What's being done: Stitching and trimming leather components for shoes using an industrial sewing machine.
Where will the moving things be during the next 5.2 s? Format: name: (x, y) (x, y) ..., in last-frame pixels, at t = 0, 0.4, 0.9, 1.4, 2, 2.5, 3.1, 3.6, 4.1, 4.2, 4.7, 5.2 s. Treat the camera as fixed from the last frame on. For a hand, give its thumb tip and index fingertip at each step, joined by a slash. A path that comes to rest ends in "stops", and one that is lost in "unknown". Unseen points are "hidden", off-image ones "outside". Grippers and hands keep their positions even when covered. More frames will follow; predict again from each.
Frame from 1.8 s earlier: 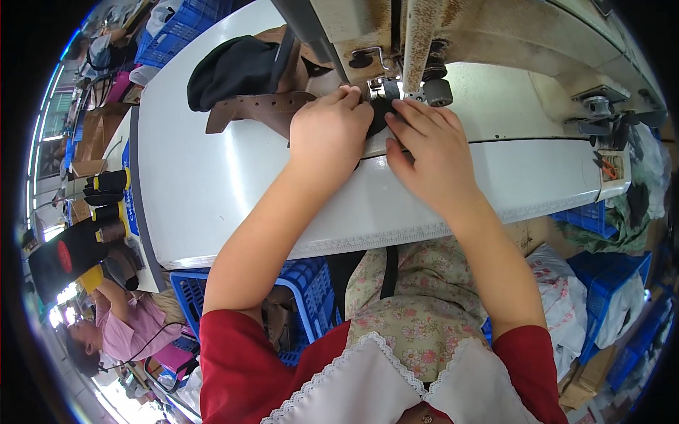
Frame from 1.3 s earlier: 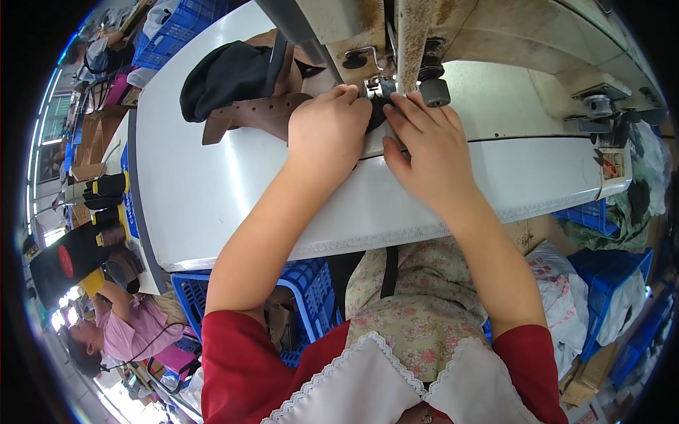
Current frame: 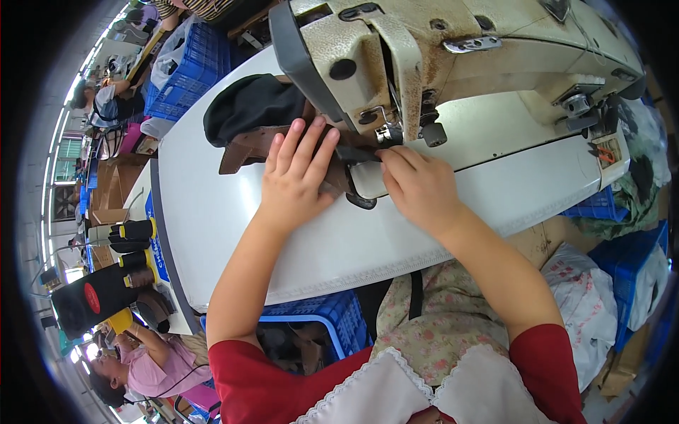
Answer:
brown leather boot upper with black lining: (286, 132) (289, 134) (293, 149) (295, 159) (302, 170) (306, 174) (306, 176) (302, 174) (296, 170) (296, 170) (294, 163) (298, 172)
left hand: (323, 180)/(331, 129) (322, 177)/(328, 150) (331, 191)/(340, 169) (350, 195)/(346, 186) (363, 193)/(364, 180) (381, 189)/(373, 182) (372, 207)/(380, 176) (343, 201)/(351, 161) (331, 195)/(334, 162) (336, 194)/(338, 162) (335, 180)/(340, 168) (344, 212)/(354, 178)
right hand: (386, 170)/(384, 156) (386, 175)/(382, 158) (384, 188)/(378, 169) (388, 183)/(384, 165) (391, 179)/(386, 155) (400, 170)/(390, 149) (398, 163)/(389, 149) (393, 163)/(385, 149) (392, 163)/(384, 151) (393, 163)/(385, 151) (391, 194)/(386, 157) (386, 195)/(370, 158)

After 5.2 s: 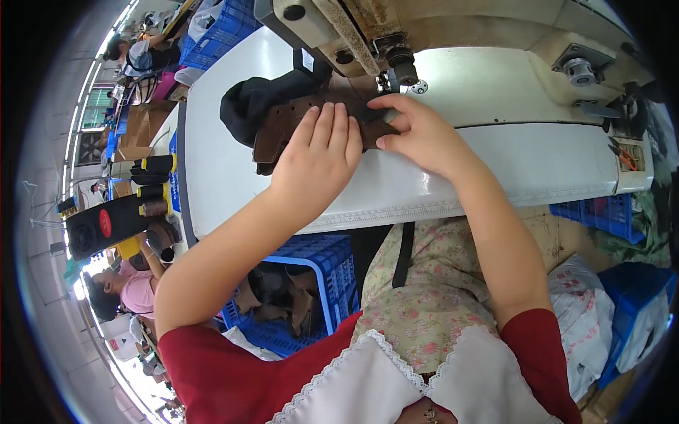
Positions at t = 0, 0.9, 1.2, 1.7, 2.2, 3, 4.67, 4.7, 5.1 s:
brown leather boot upper with black lining: (299, 111) (308, 122) (309, 126) (324, 136) (327, 145) (338, 146) (338, 141) (338, 141) (337, 135)
left hand: (337, 152)/(348, 121) (352, 157)/(354, 139) (355, 154)/(353, 142) (367, 159)/(366, 148) (378, 161)/(375, 152) (393, 165)/(388, 153) stops
right hand: (381, 144)/(372, 108) (388, 124)/(383, 112) (389, 122)/(381, 111) (401, 124)/(391, 112) (411, 122)/(398, 111) (418, 120)/(404, 111) (426, 129)/(410, 120) stops

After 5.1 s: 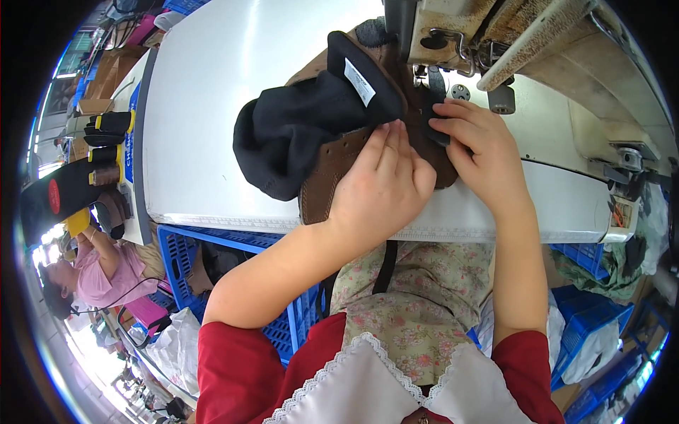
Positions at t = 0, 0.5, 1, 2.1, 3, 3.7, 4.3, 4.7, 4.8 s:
brown leather boot upper with black lining: (345, 123) (342, 126) (343, 130) (345, 117) (343, 98) stops
left hand: (407, 170)/(402, 159) (400, 172)/(407, 150) (395, 177)/(409, 150) (403, 172)/(414, 145) (403, 152)/(414, 124) unknown
right hand: (453, 139)/(440, 124) (452, 143)/(436, 124) (447, 144)/(434, 128) (453, 138)/(437, 121) (455, 114)/(443, 95) (452, 116)/(442, 100) (451, 120)/(441, 104) stops

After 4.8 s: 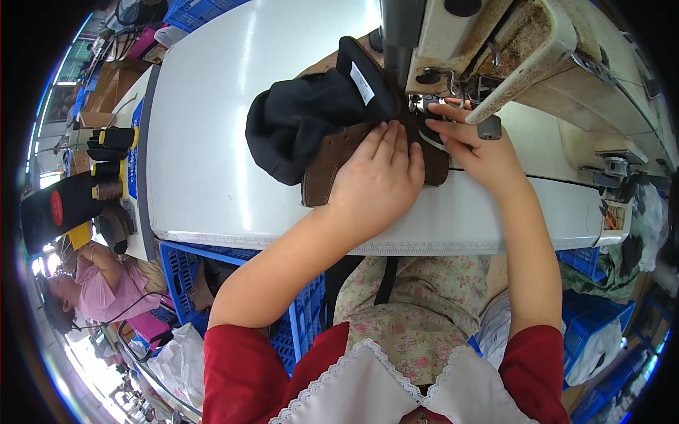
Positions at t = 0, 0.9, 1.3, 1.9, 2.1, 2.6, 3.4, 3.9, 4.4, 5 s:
brown leather boot upper with black lining: (344, 120) (344, 118) (342, 120) (353, 123) (346, 126) (350, 134) (343, 149) (341, 147) (341, 151) (344, 145)
left hand: (400, 174)/(409, 146) (401, 169)/(407, 141) (401, 171)/(408, 143) (293, 80)/(299, 75) (322, 26)/(330, 14) (403, 85)/(418, 58) (387, 116)/(409, 86) (387, 112)/(405, 82) (374, 109)/(375, 79) (389, 107)/(365, 74)
right hand: (447, 139)/(431, 125) (444, 137)/(432, 123) (438, 142)/(433, 125) (434, 140)/(432, 127) (429, 140)/(425, 123) (425, 144)/(425, 131) (430, 142)/(425, 130) (435, 144)/(428, 131) (435, 147)/(434, 141) (438, 143)/(430, 129)

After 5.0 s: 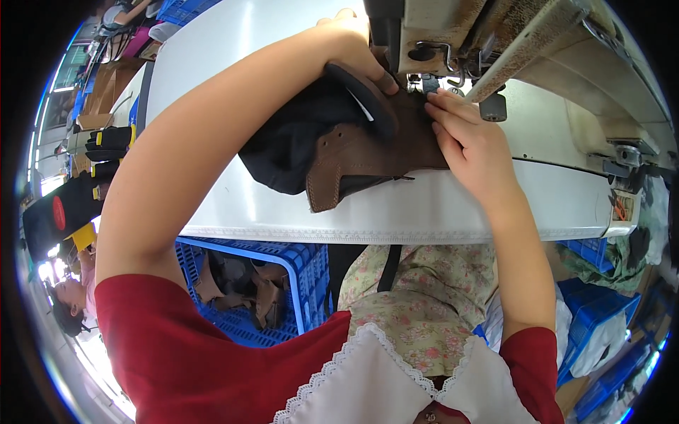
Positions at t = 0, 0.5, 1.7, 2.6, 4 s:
brown leather boot upper with black lining: (342, 129) (343, 118) (334, 102) (332, 103) (336, 82)
left hand: (387, 89)/(362, 56) (397, 67)/(372, 43) (388, 194)/(416, 161) (401, 148)/(418, 114) (390, 140)/(408, 106)
right hand: (439, 126)/(431, 110) (439, 118)/(432, 104) (457, 117)/(425, 100) (459, 118)/(424, 102) (461, 111)/(431, 97)

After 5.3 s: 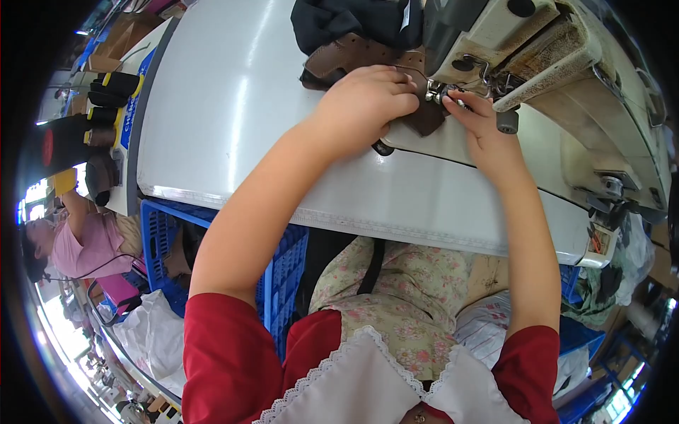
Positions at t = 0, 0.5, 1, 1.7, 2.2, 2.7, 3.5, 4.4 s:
brown leather boot upper with black lining: (369, 51) (371, 46) (377, 34) (386, 29) (389, 27) (392, 21) (388, 21) (384, 17)
left hand: (382, 113)/(410, 100) (420, 132)/(417, 113) (416, 125)/(418, 112) (404, 115)/(416, 107) (408, 110)/(415, 102) (403, 112)/(418, 99) (404, 116)/(416, 107) (405, 112)/(413, 104)

